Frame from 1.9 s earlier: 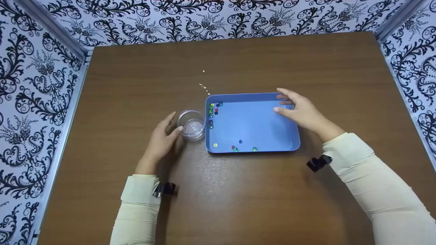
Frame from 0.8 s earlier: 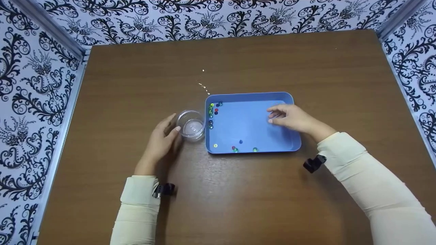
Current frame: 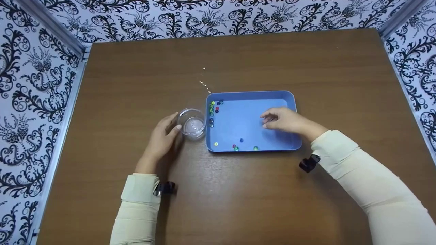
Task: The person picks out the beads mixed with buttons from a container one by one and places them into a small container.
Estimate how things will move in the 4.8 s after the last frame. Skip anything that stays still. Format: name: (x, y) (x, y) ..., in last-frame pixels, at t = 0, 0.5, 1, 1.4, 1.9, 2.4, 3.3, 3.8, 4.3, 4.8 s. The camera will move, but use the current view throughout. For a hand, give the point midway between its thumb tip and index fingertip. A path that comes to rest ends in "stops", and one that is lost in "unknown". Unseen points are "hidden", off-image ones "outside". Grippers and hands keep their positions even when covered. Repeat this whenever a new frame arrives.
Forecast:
green glass bead: (256, 148) (256, 148) (256, 148) (256, 148) (256, 148) (256, 148) (256, 148) (255, 148) (255, 145) (254, 139)
right hand: (264, 125) (260, 131) (258, 135) (257, 138) (255, 143) (256, 147) (255, 147) (254, 147) (255, 144) (253, 137)

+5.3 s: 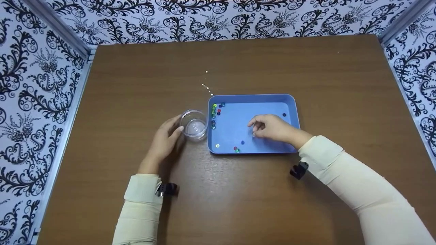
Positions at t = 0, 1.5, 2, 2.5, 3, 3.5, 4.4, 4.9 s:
green glass bead: (253, 135) (239, 120) (229, 118) (221, 118) (214, 119) (207, 119) (197, 120) (195, 121)
right hand: (253, 133) (238, 117) (229, 116) (221, 116) (214, 117) (206, 118) (196, 119) (195, 122)

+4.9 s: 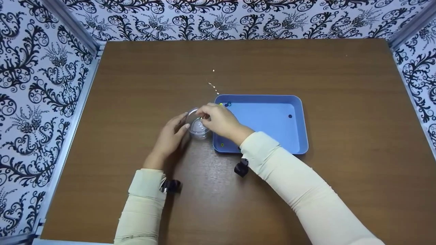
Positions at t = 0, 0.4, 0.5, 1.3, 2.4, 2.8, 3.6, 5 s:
right hand: (201, 120) (199, 121) (199, 121) (197, 114) (211, 113) (217, 113) (226, 116) (237, 130)

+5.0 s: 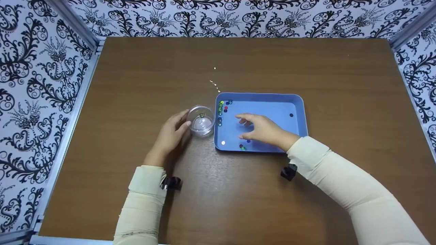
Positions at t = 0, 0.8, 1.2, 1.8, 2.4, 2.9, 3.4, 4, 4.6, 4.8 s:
right hand: (238, 129) (240, 141) (240, 144) (242, 146) (243, 149) (243, 149) (243, 149) (243, 147) (241, 142) (240, 141)

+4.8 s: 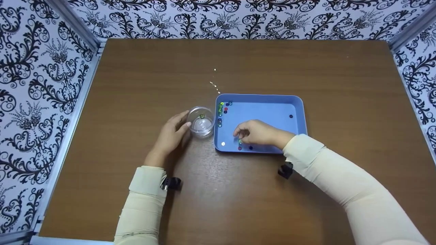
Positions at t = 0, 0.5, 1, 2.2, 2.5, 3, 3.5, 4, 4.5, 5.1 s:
green glass bead: (240, 142) (235, 137) (228, 130) (213, 123) (210, 122) (207, 121) (205, 121) (207, 118) stops
right hand: (240, 142) (234, 137) (227, 131) (213, 123) (210, 122) (206, 122) (205, 121) (200, 114) (204, 111) (211, 107)

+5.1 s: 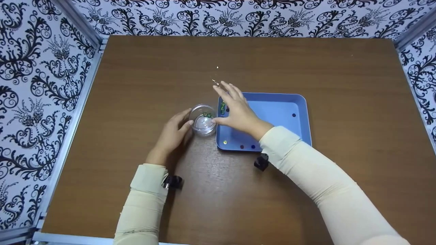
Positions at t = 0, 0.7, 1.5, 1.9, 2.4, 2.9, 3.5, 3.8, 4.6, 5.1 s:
right hand: (214, 105) (221, 101) (227, 99) (229, 102) (229, 105) (228, 110) (225, 116) (225, 118) (224, 121) (223, 123)

